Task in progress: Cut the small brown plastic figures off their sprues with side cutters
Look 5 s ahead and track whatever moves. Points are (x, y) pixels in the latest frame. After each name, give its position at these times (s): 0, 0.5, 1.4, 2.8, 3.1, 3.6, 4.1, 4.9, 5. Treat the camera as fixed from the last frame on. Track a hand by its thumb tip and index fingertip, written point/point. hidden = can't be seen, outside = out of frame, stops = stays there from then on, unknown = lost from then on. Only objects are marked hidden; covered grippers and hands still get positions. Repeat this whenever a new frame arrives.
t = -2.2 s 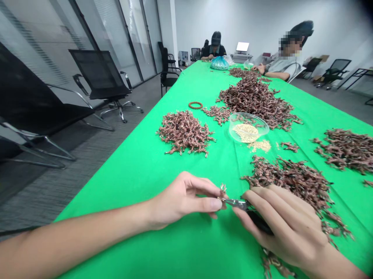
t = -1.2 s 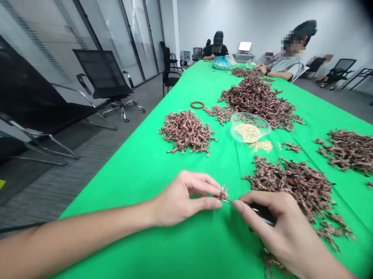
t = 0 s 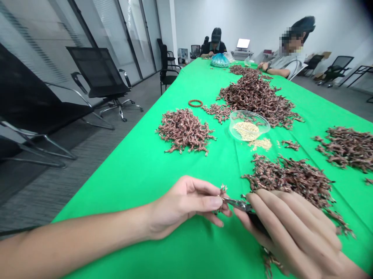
black-handled side cutters: (246, 208) (245, 210) (251, 207) (248, 202) (251, 200) (258, 194) (275, 176) (263, 174) (257, 173)
small brown plastic figure: (223, 198) (223, 199) (222, 195) (219, 189) (222, 189) (215, 168) hidden hidden hidden
small brown plastic figure: hidden hidden hidden hidden hidden (246, 215) (246, 215) (246, 215) (229, 208)
left hand: (227, 204)/(230, 207) (227, 207)/(232, 207) (225, 208)/(231, 199) (223, 199)/(227, 194) (222, 197)/(227, 194) (214, 175)/(219, 171) (204, 124)/(206, 112) (245, 224)/(242, 202) (234, 214)/(232, 202)
right hand: (242, 207)/(249, 206) (244, 211)/(251, 209) (239, 207)/(243, 217) (244, 207)/(243, 197) (245, 204)/(244, 195) (252, 194)/(250, 187) (268, 177)/(264, 172) (256, 177)/(256, 170) (249, 178)/(250, 169)

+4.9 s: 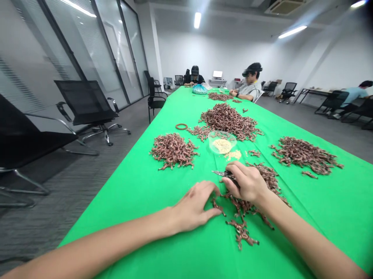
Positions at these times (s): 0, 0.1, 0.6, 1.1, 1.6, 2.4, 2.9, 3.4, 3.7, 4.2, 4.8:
black-handled side cutters: (228, 175) (224, 175) (219, 197) (218, 198) (220, 192) (215, 197) (213, 198) (213, 201) (214, 201) (216, 195) (212, 198)
small brown plastic figure: (217, 206) (210, 204) (194, 198) (194, 204) (195, 202) (194, 189) stops
left hand: (222, 214)/(220, 199) (214, 208)/(213, 200) (202, 213)/(202, 193) (183, 210)/(207, 209) (191, 205)/(198, 198) (197, 196)/(197, 193) (198, 201)/(198, 196) (199, 203)/(199, 199) (199, 201)/(200, 198) (197, 199)/(196, 193) (199, 203)/(198, 197)
right hand: (224, 178)/(225, 173) (219, 179)/(221, 173) (220, 203)/(215, 195) (218, 204)/(213, 196) (219, 200)/(215, 194) (214, 203)/(211, 195) (211, 203)/(213, 193) (210, 207)/(213, 197) (210, 204)/(212, 204) (213, 198)/(212, 195) (209, 203)/(211, 192)

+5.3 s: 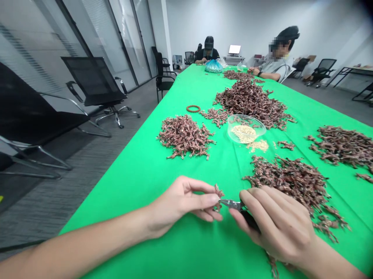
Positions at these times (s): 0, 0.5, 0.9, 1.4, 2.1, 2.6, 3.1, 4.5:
black-handled side cutters: (240, 207) (242, 212) (242, 213) (238, 213) (231, 220) (204, 236) (206, 240) (206, 240)
small brown plastic figure: (218, 198) (215, 209) (218, 218) (206, 212) (193, 177) (188, 168) hidden (235, 175)
left hand: (221, 199)/(224, 201) (221, 207)/(229, 213) (225, 226)/(227, 211) (226, 229)/(221, 207) (209, 182)/(208, 173) (202, 169)/(197, 162) (202, 159)/(201, 156) (236, 177)/(235, 177)
right hand: (234, 211)/(241, 198) (236, 213)/(245, 202) (235, 215)/(242, 202) (237, 218)/(235, 204) (228, 226)/(224, 215) (200, 275)/(194, 217) (237, 213)/(227, 188) (265, 171)/(261, 176)

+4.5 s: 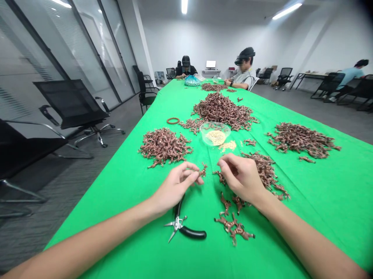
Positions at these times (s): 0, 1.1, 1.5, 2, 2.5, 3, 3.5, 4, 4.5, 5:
small brown plastic figure: (202, 173) (197, 190) (196, 190) (196, 190) (196, 190) (196, 190) (196, 190) (195, 188) stops
left hand: (201, 174)/(203, 175) (197, 199)/(200, 183) (197, 200)/(200, 184) (198, 199)/(200, 184) (197, 199)/(199, 185) (198, 200)/(199, 185) (197, 198)/(198, 183) (195, 194)/(197, 186) (195, 194)/(197, 187) (191, 187)/(197, 187)
right hand: (221, 165)/(220, 170) (205, 193)/(200, 188) (204, 193)/(198, 189) (202, 191)/(197, 192) (202, 191)/(201, 194) (201, 193)/(199, 195) (202, 192)/(199, 195) (202, 192)/(200, 192) (202, 191)/(199, 191) (201, 191)/(198, 188)

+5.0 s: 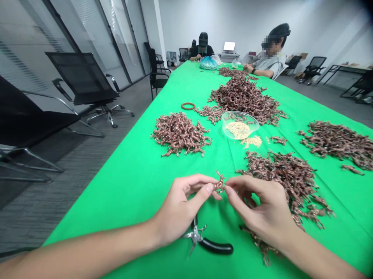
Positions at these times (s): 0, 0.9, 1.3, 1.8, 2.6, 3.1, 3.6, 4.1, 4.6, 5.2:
small brown plastic figure: (220, 184) (216, 189) (217, 191) (217, 192) (220, 195) (219, 193) (219, 193) (221, 194) (223, 195) (219, 192)
left hand: (217, 187)/(222, 186) (224, 204)/(226, 189) (223, 204)/(225, 185) (226, 208)/(233, 188) (219, 210)/(230, 202) (221, 208)/(229, 196) (222, 208)/(227, 203) (221, 208)/(227, 198) (221, 208)/(229, 197) (222, 207)/(226, 199)
right hand: (228, 192)/(225, 189) (222, 199)/(220, 192) (223, 201)/(219, 195) (230, 202)/(223, 193) (227, 200)/(226, 207) (229, 199)/(225, 198) (228, 200)/(223, 197) (228, 201)/(227, 208) (224, 195)/(221, 206) (222, 196)/(220, 196)

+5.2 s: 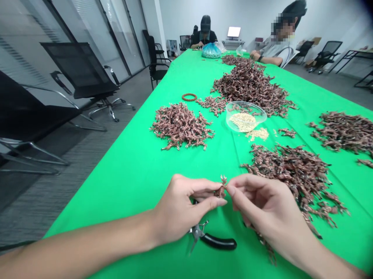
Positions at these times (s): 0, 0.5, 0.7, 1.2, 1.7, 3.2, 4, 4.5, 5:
small brown plastic figure: (222, 188) (223, 189) (223, 191) (224, 190) (223, 190) (208, 171) (205, 166) (205, 161) (207, 169)
left hand: (226, 204)/(230, 196) (226, 205)/(229, 200) (226, 207)/(229, 199) (224, 208)/(230, 196) (225, 206)/(230, 197) (220, 185)/(215, 174) (217, 179)/(210, 169) (214, 178)/(210, 164) (211, 177)/(212, 170)
right hand: (226, 193)/(223, 192) (225, 200)/(224, 195) (225, 195)/(224, 196) (225, 200)/(230, 204) (227, 200)/(226, 198) (223, 224)/(219, 207) (206, 270)/(186, 205) (207, 266)/(191, 196) (214, 241)/(203, 191)

